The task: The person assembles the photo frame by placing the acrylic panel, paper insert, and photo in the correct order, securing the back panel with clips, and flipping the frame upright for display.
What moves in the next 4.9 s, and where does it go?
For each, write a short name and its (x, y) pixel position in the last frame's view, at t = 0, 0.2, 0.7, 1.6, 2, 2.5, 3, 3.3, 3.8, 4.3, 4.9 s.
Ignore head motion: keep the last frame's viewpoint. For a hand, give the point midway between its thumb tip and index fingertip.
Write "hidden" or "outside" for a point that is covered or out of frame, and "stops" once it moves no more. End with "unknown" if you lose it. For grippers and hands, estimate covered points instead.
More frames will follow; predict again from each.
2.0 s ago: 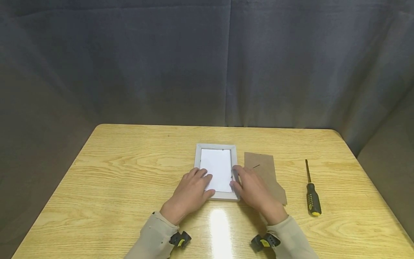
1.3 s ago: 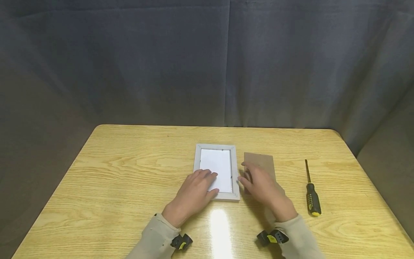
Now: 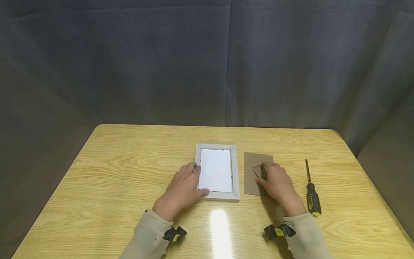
white photo frame: (217, 171) (217, 171) (217, 171) (217, 171) (217, 171) (217, 171) (217, 171) (219, 172) (222, 173) (226, 175) (229, 178)
brown back panel with stand: (261, 173) (261, 173) (260, 173) (259, 174) (259, 172) (258, 168) (255, 167) (253, 167) (248, 168) (242, 167) (232, 168)
left hand: (205, 176) (204, 177) (203, 179) (203, 181) (203, 181) (203, 181) (204, 181) (206, 182) (209, 184) (211, 185) (215, 188)
right hand: (258, 171) (258, 170) (259, 170) (259, 170) (259, 168) (258, 163) (255, 162) (253, 162) (249, 163) (243, 162) (233, 164)

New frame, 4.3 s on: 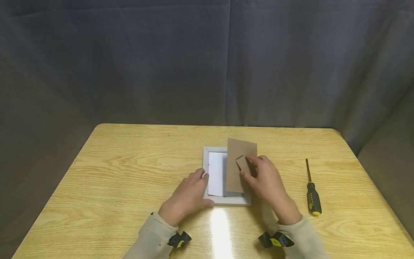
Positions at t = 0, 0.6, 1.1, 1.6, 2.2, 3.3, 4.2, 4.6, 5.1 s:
brown back panel with stand: (242, 166) (232, 168) (229, 171) (229, 172) (229, 171) (232, 175) stops
right hand: (243, 161) (233, 164) (230, 167) (230, 168) (230, 167) (231, 172) (230, 177) stops

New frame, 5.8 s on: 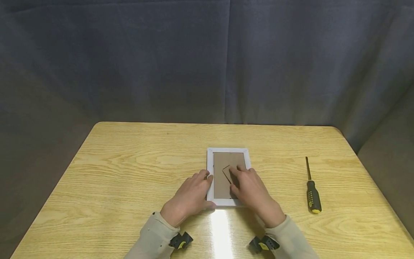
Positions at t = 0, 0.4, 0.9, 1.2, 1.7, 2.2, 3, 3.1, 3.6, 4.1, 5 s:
brown back panel with stand: (230, 175) (230, 175) (230, 175) (229, 174) (230, 174) (230, 175) (230, 166) (231, 172) (240, 151) (252, 145) (231, 179)
right hand: (231, 174) (230, 175) (229, 174) (230, 172) (230, 173) (229, 175) (231, 168) (232, 169) (245, 150) (254, 140) (229, 173)

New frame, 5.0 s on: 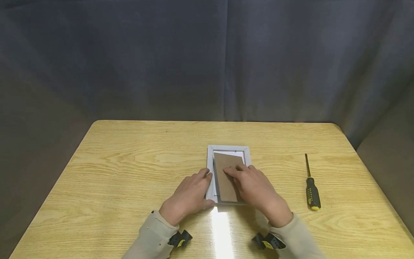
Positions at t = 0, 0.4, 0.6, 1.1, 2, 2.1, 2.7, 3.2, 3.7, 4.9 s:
brown back panel with stand: (230, 177) (230, 172) (228, 173) (231, 172) (230, 172) (229, 172) (229, 172) (228, 172) (224, 169) (224, 169)
right hand: (228, 170) (225, 168) (227, 168) (228, 169) (224, 173) (224, 174) (227, 174) (228, 173) (234, 163) (288, 164)

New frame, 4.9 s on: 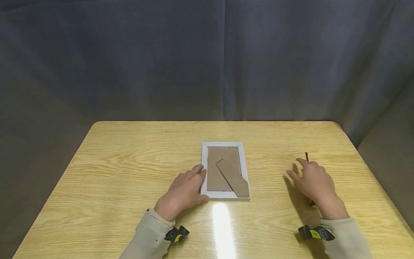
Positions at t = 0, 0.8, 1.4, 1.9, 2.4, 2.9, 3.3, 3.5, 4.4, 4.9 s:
black and yellow screwdriver: (310, 182) (311, 182) (310, 179) (310, 168) (294, 158) (278, 152) (266, 153) (264, 153) (259, 156) (252, 160)
right hand: (288, 163) (301, 175) (305, 174) (304, 164) (288, 148) (271, 145) (257, 147) (255, 147) (250, 148) (246, 156)

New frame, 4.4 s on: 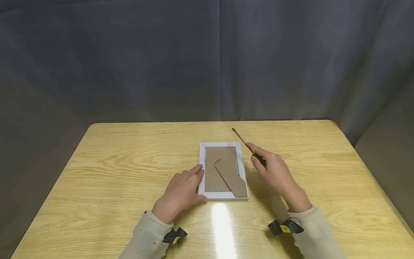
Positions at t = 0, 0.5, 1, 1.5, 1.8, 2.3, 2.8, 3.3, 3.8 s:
black and yellow screwdriver: (256, 155) (250, 160) (249, 166) stops
right hand: (248, 148) (244, 156) (243, 160) stops

